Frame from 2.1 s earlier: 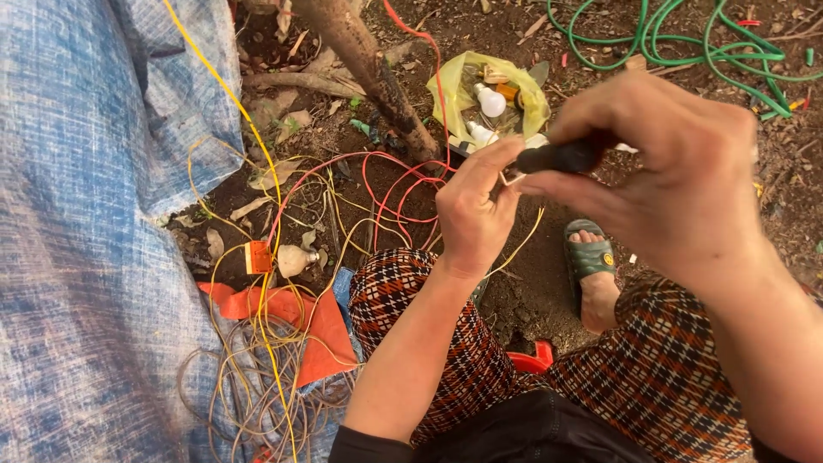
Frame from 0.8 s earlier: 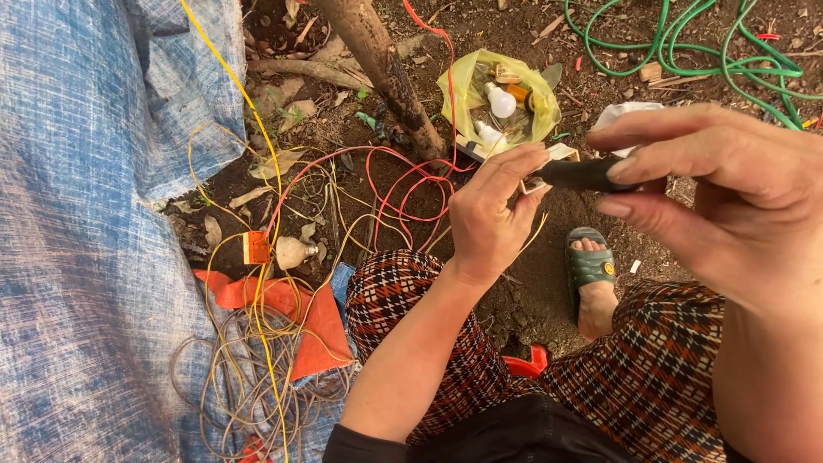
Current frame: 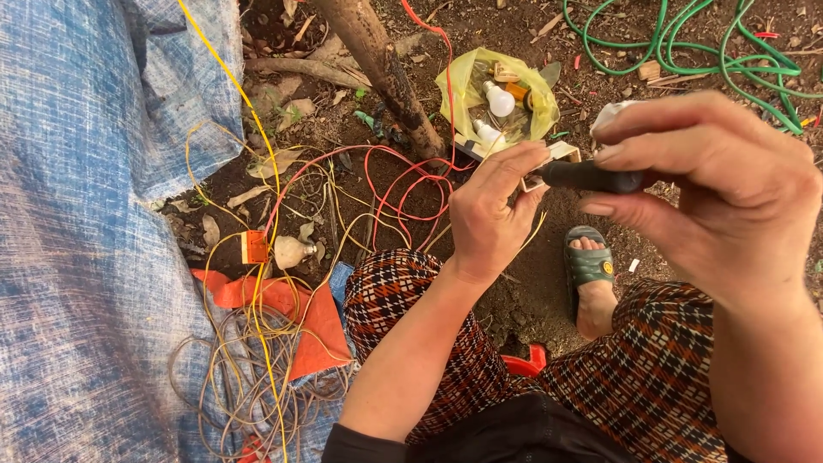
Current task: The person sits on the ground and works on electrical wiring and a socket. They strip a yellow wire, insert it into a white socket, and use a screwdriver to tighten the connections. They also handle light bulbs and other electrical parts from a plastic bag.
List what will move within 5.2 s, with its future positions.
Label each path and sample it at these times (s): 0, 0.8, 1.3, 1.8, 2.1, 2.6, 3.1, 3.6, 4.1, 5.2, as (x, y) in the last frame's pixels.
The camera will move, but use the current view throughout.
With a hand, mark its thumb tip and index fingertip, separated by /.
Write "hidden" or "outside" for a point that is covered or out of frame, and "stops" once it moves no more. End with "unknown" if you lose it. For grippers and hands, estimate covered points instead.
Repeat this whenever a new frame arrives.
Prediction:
black-handled screwdriver: (585, 176) (588, 177) (582, 177) (589, 170) (592, 171) (591, 176) (598, 171) (598, 174) (600, 177) (601, 166)
right hand: (581, 207)/(610, 156) (583, 219)/(635, 165) (598, 208)/(615, 159) (621, 200)/(607, 145) (608, 196)/(623, 152) (613, 202)/(610, 156) (639, 191)/(627, 159) (641, 193)/(629, 162) (638, 198)/(627, 163) (640, 187)/(635, 147)

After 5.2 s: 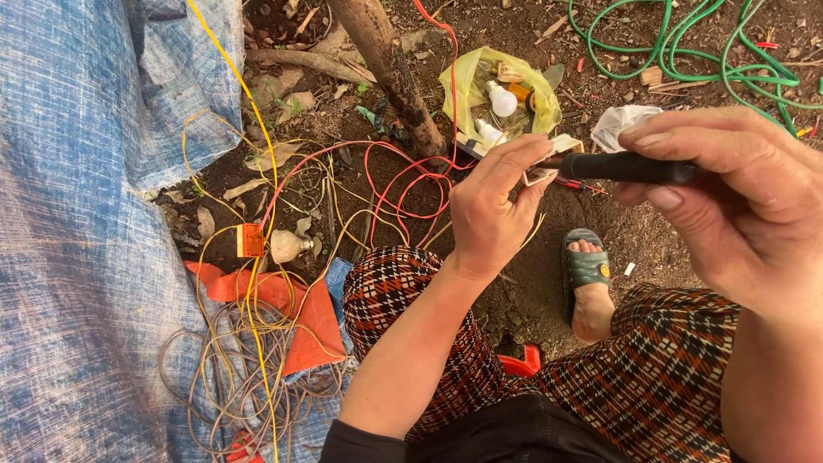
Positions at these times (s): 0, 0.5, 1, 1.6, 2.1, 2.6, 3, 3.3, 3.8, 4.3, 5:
black-handled screwdriver: (615, 166) (606, 170) (601, 175) (655, 153) (696, 154) (637, 189) (629, 175) (626, 184) (626, 180) (634, 179) (648, 168)
small white socket: (535, 175) (533, 174) (534, 174) (571, 164) (607, 162) (558, 175) (556, 174) (552, 173) (551, 170) (549, 167) (547, 165)
left hand: (552, 169)/(549, 144) (552, 168)/(548, 144) (551, 169)/(548, 142) (580, 162)/(578, 134) (616, 167)/(616, 135) (573, 173)/(577, 144) (571, 168)/(575, 142) (568, 167)/(572, 142) (565, 164)/(572, 139) (568, 164)/(565, 136) (565, 161)/(563, 132)
right hand: (654, 187)/(650, 147) (651, 208)/(708, 142) (614, 237)/(641, 153) (688, 171)/(711, 128) (719, 134)/(752, 159) (638, 247)/(704, 193) (685, 215)/(673, 171) (636, 237)/(680, 176) (648, 217)/(647, 175) (655, 219)/(660, 172) (695, 200)/(696, 161)

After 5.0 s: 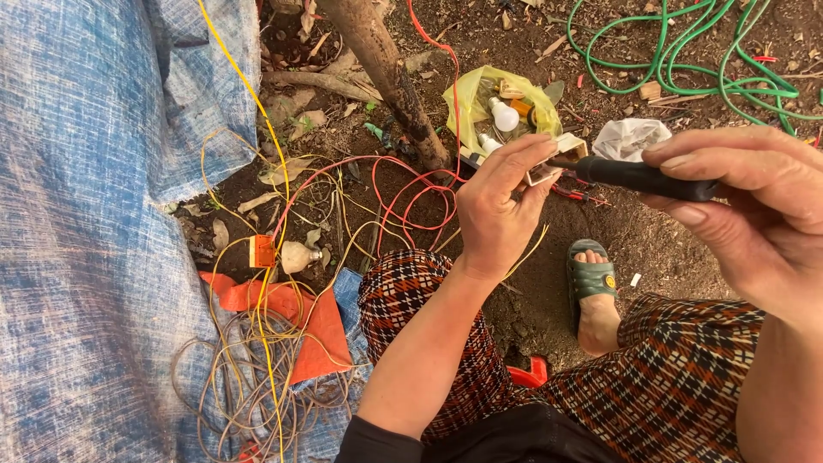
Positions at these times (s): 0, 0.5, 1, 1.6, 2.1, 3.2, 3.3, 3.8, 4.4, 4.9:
black-handled screwdriver: (630, 175) (618, 179) (605, 185) (595, 169) (593, 171) (610, 179) (604, 180) (601, 178) (609, 167) (607, 158)
left hand: (558, 170)/(554, 143) (553, 172)/(549, 144) (552, 171)/(550, 145) (544, 171)/(542, 145) (543, 172)/(538, 145) (545, 175)/(541, 143) (546, 173)/(541, 143) (544, 171)/(542, 144) (542, 175)/(537, 145) (540, 173)/(533, 146)
right hand: (675, 204)/(675, 168) (664, 207)/(660, 170) (622, 238)/(692, 166) (633, 191)/(627, 154) (609, 200)/(612, 144) (655, 209)/(652, 168) (637, 205)/(636, 172) (640, 205)/(639, 165) (664, 194)/(706, 139) (666, 180)/(690, 115)

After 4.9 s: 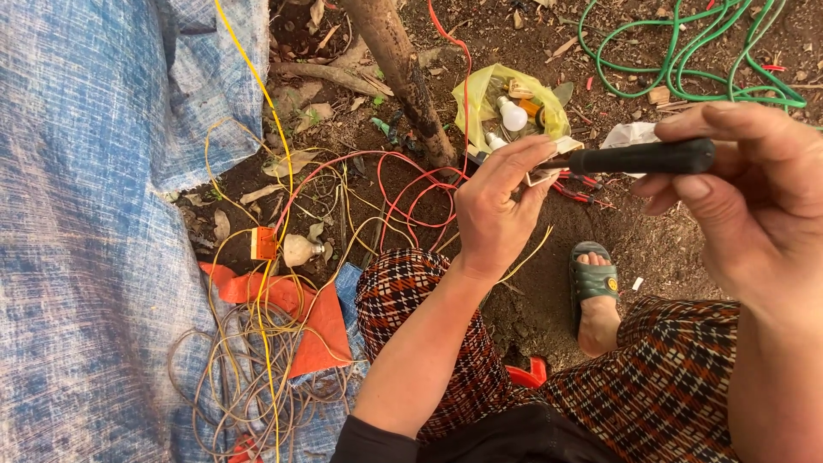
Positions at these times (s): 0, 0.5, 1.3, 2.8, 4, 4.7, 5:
black-handled screwdriver: (628, 158) (623, 173) (629, 172) (625, 170) (627, 159) (638, 152) (646, 153)
right hand: (688, 181)/(716, 117) (670, 198)/(675, 153) (682, 195)/(684, 159) (650, 204)/(715, 151) (666, 180)/(681, 134) (682, 163)/(697, 123) (692, 165)/(710, 125)

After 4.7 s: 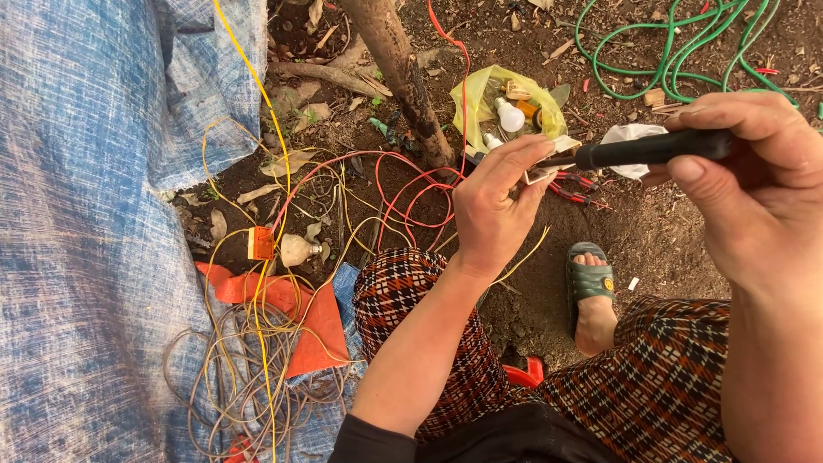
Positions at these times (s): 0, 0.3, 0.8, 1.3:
black-handled screwdriver: (637, 152) (645, 152) (623, 165) (623, 169)
right hand: (680, 162)/(694, 123) (690, 164)/(707, 125) (656, 183)/(666, 137) (643, 197)/(677, 149)

